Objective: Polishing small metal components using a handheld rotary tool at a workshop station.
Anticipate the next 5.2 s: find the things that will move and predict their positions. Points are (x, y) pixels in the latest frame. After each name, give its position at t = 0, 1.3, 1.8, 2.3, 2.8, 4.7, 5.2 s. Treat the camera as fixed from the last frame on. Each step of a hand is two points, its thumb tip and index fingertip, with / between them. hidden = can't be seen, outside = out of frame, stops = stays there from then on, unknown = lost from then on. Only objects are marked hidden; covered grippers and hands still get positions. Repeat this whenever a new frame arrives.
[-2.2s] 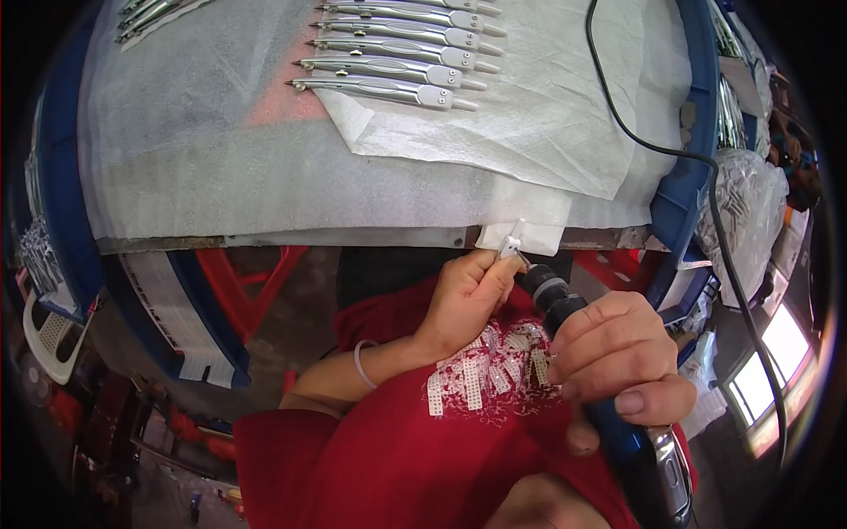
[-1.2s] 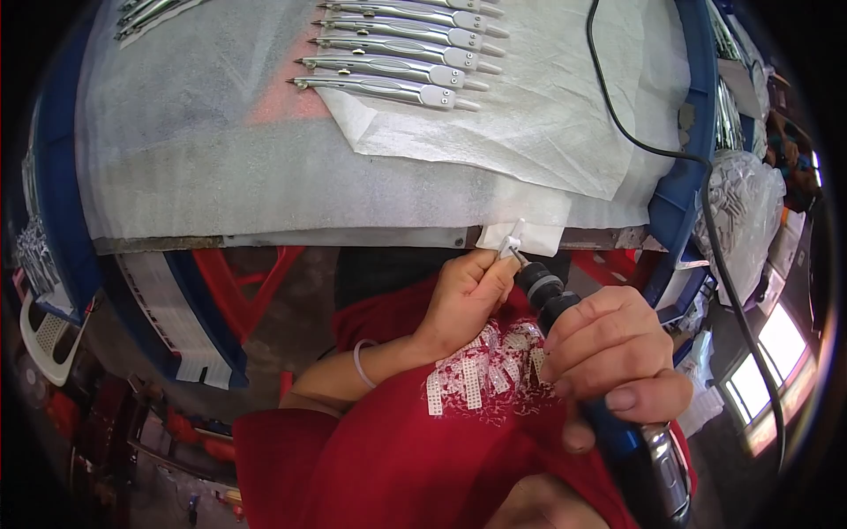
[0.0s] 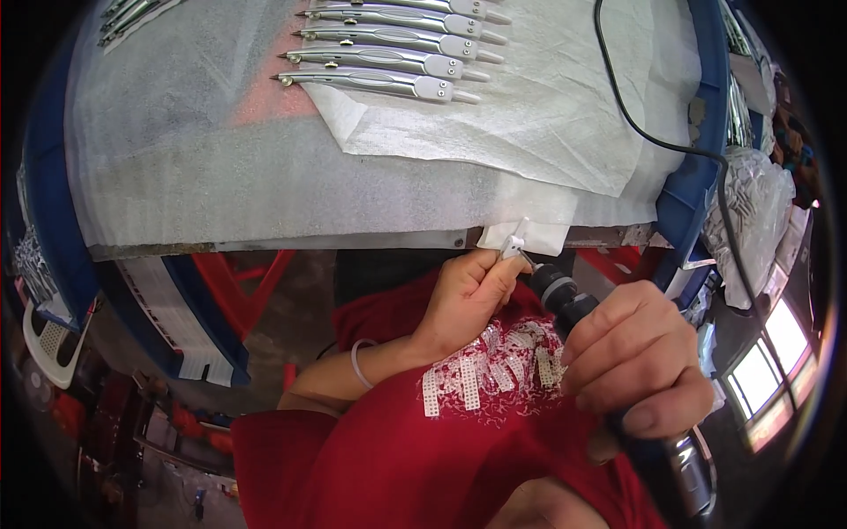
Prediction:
blue and black electric screwdriver: (633, 413) (655, 296) (725, 318) (706, 298) (683, 280) (726, 354) (729, 323)
metal drawing compass with white head: (507, 258) (504, 329) (416, 285) hidden outside hidden hidden
left hand: (517, 260)/(528, 275) (503, 297)/(519, 330) (413, 310)/(464, 258) unknown
right hand: (590, 449)/(638, 412) (607, 355)/(609, 289) (685, 344)/(699, 263) (657, 328)/(672, 243) (618, 310)/(643, 232) (703, 370)/(720, 298) (696, 332)/(717, 264)

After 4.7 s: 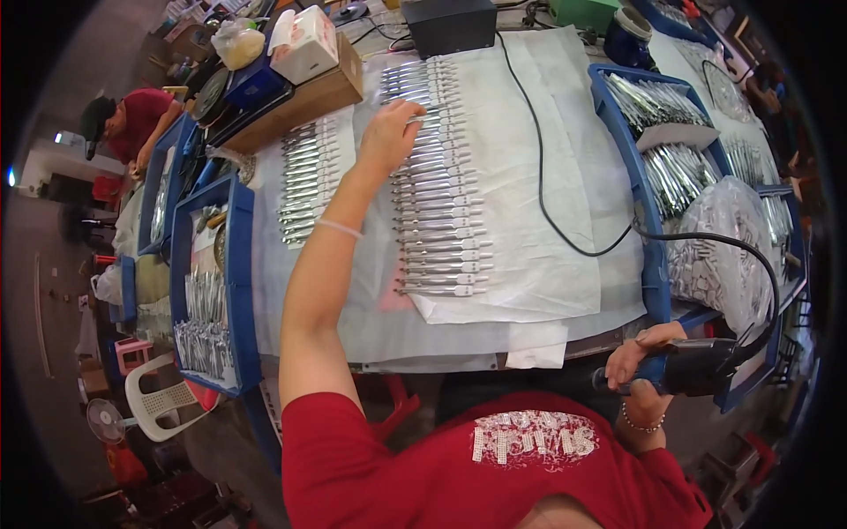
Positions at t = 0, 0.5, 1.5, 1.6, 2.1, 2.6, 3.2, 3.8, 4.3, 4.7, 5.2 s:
blue and black electric screwdriver: (670, 369) (660, 347) (618, 379) (613, 368) (595, 349) (594, 351) (593, 355) (586, 360) (604, 364) (567, 415) (558, 416)
metal drawing compass with white head: (413, 119) (424, 110) (509, 364) (515, 386) (524, 383) (531, 380) (529, 379) (529, 376) stops
left hand: (421, 125)/(423, 116) (429, 113)/(427, 103) (505, 365)/(519, 360) (512, 381)/(529, 383) (521, 365)/(543, 378) (525, 361)/(547, 375) (520, 362)/(543, 376) (522, 360)/(543, 379) (534, 370)/(549, 377) stops
right hand: (636, 385)/(651, 336) (619, 364)/(634, 317) (574, 393)/(588, 356) (571, 384)/(582, 353) (568, 364)/(577, 338) (570, 366)/(576, 338) (570, 369)/(575, 343) (549, 370)/(558, 341) (568, 382)/(587, 334) (549, 450)/(577, 409) (531, 447)/(556, 413)

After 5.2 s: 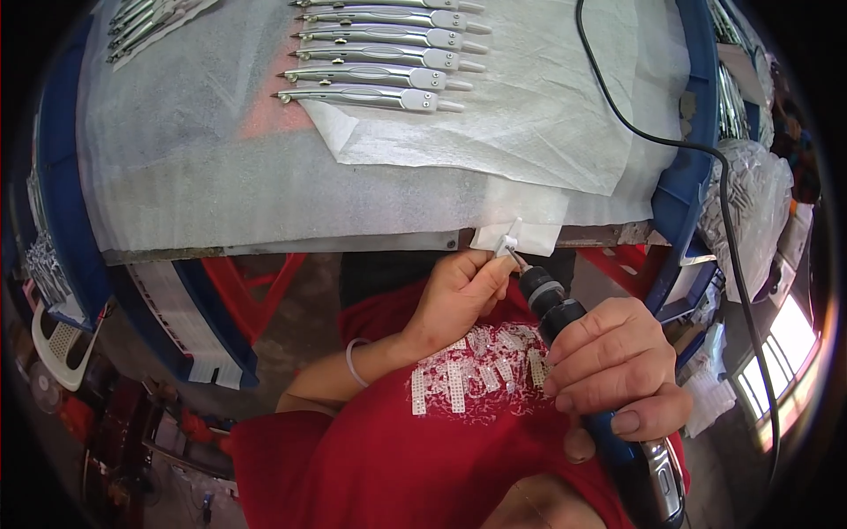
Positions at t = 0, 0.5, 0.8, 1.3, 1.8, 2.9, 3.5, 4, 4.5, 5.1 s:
blue and black electric screwdriver: (610, 413) (595, 409) (600, 405) (620, 410) (608, 410) (607, 409) (621, 418) (616, 409) (625, 403) (646, 243)
metal drawing compass with white head: (500, 257) (501, 257) (502, 256) (499, 257) (499, 258) (500, 257) (499, 256) (497, 255) (497, 257) (508, 318)
left hand: (506, 259)/(523, 270) (506, 264)/(521, 272) (507, 262)/(521, 271) (508, 262)/(520, 276) (508, 261)/(517, 277) (506, 260)/(512, 281) (509, 259)/(510, 286) (506, 261)/(517, 274) (505, 261)/(515, 275) (506, 277)/(539, 319)
right hand: (554, 447)/(618, 419) (542, 441)/(587, 408) (545, 441)/(594, 405) (571, 449)/(644, 407) (554, 437)/(605, 403) (551, 443)/(613, 408) (562, 448)/(643, 404) (559, 440)/(621, 402) (572, 435)/(633, 387) (623, 277)/(624, 220)

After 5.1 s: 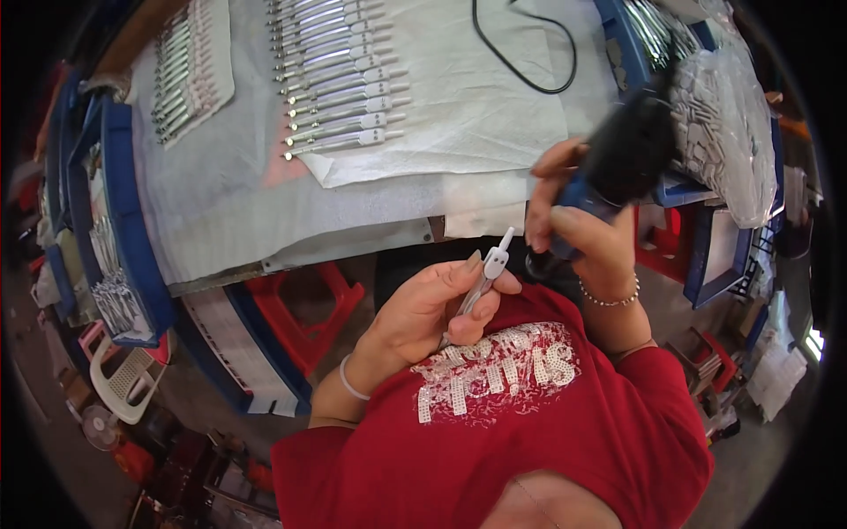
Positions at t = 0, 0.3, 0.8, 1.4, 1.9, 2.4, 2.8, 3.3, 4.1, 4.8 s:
blue and black electric screwdriver: (596, 188) (570, 180) (578, 171) (531, 98) (529, 76) (525, 87) stops
metal drawing compass with white head: (479, 287) (484, 279) (499, 257) (481, 260) (479, 267) (548, 281) (548, 272) (508, 259) (504, 273) hidden
white wiping cloth: hidden hidden hidden hidden hidden hidden (653, 229) (576, 227) (518, 235) (530, 222)
left hand: (468, 251)/(509, 284) (475, 244)/(516, 278) (494, 228)/(531, 251) (476, 232)/(518, 249) (469, 252)/(503, 251) (557, 281)/(572, 268) (554, 276)/(570, 261) (519, 267)/(535, 255) (513, 284)/(516, 273) (498, 268)/(505, 237)
right hand: (548, 213)/(541, 168) (555, 202)/(524, 170) (565, 178)/(536, 150) (512, 117)/(551, 83) (557, 129)/(593, 84) (739, 173)/(742, 175) (684, 257)/(702, 234) (589, 240)/(583, 211) (531, 260)/(527, 240) (539, 235)/(533, 217)

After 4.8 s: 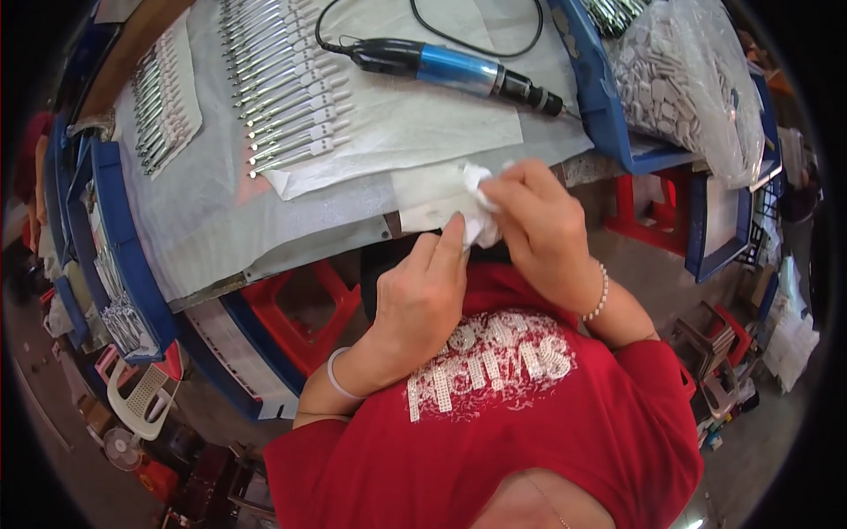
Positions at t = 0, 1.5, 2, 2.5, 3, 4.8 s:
blue and black electric screwdriver: (461, 71) (461, 71) (461, 71) (461, 71) (461, 71) (504, 90)
metal drawing compass with white head: hidden (458, 273) (467, 273) (475, 272) (468, 272) (437, 218)
white wiping cloth: (479, 208) (530, 227) (483, 249) hidden hidden hidden
left hand: (458, 258)/(460, 225) (465, 274)/(487, 266) (453, 276)/(458, 244) (476, 267)/(504, 272) (473, 261)/(505, 268) (439, 223)/(468, 224)
right hand: (492, 220)/(480, 202) (546, 233)/(539, 216) (507, 241)/(494, 217) (738, 181)/(748, 173) (736, 118)/(743, 103) (535, 108)/(453, 98)

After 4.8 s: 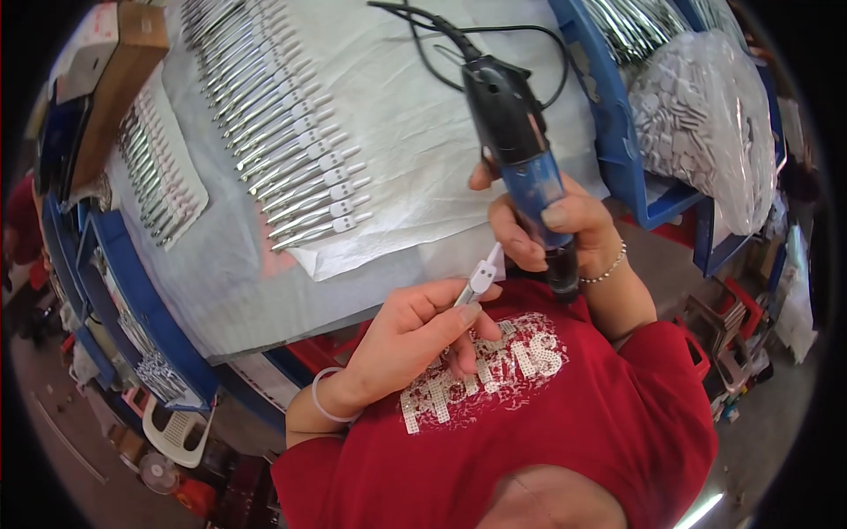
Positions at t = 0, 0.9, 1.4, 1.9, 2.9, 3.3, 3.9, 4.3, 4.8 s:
blue and black electric screwdriver: (531, 183) (530, 205) (512, 230) (536, 203) (578, 254) (565, 255) (599, 288) (620, 280) (596, 282)
metal drawing compass with white head: (467, 298) (468, 320) (453, 332) (377, 321) (156, 180) (154, 176) hidden hidden hidden
left hand: (471, 308)/(494, 296) (477, 315)/(499, 303) (455, 342)/(474, 342) (368, 330)/(396, 323) (161, 184)/(161, 176) (157, 184)/(160, 174) (223, 22)/(227, 13) outside (262, 0)/outside
right hand: (563, 215)/(476, 180) (543, 235)/(473, 203) (543, 254)/(467, 208) (561, 242)/(519, 136) (581, 291)/(565, 186) (569, 294)/(552, 190) (596, 317)/(585, 211) (610, 308)/(604, 207) (583, 310)/(579, 212)

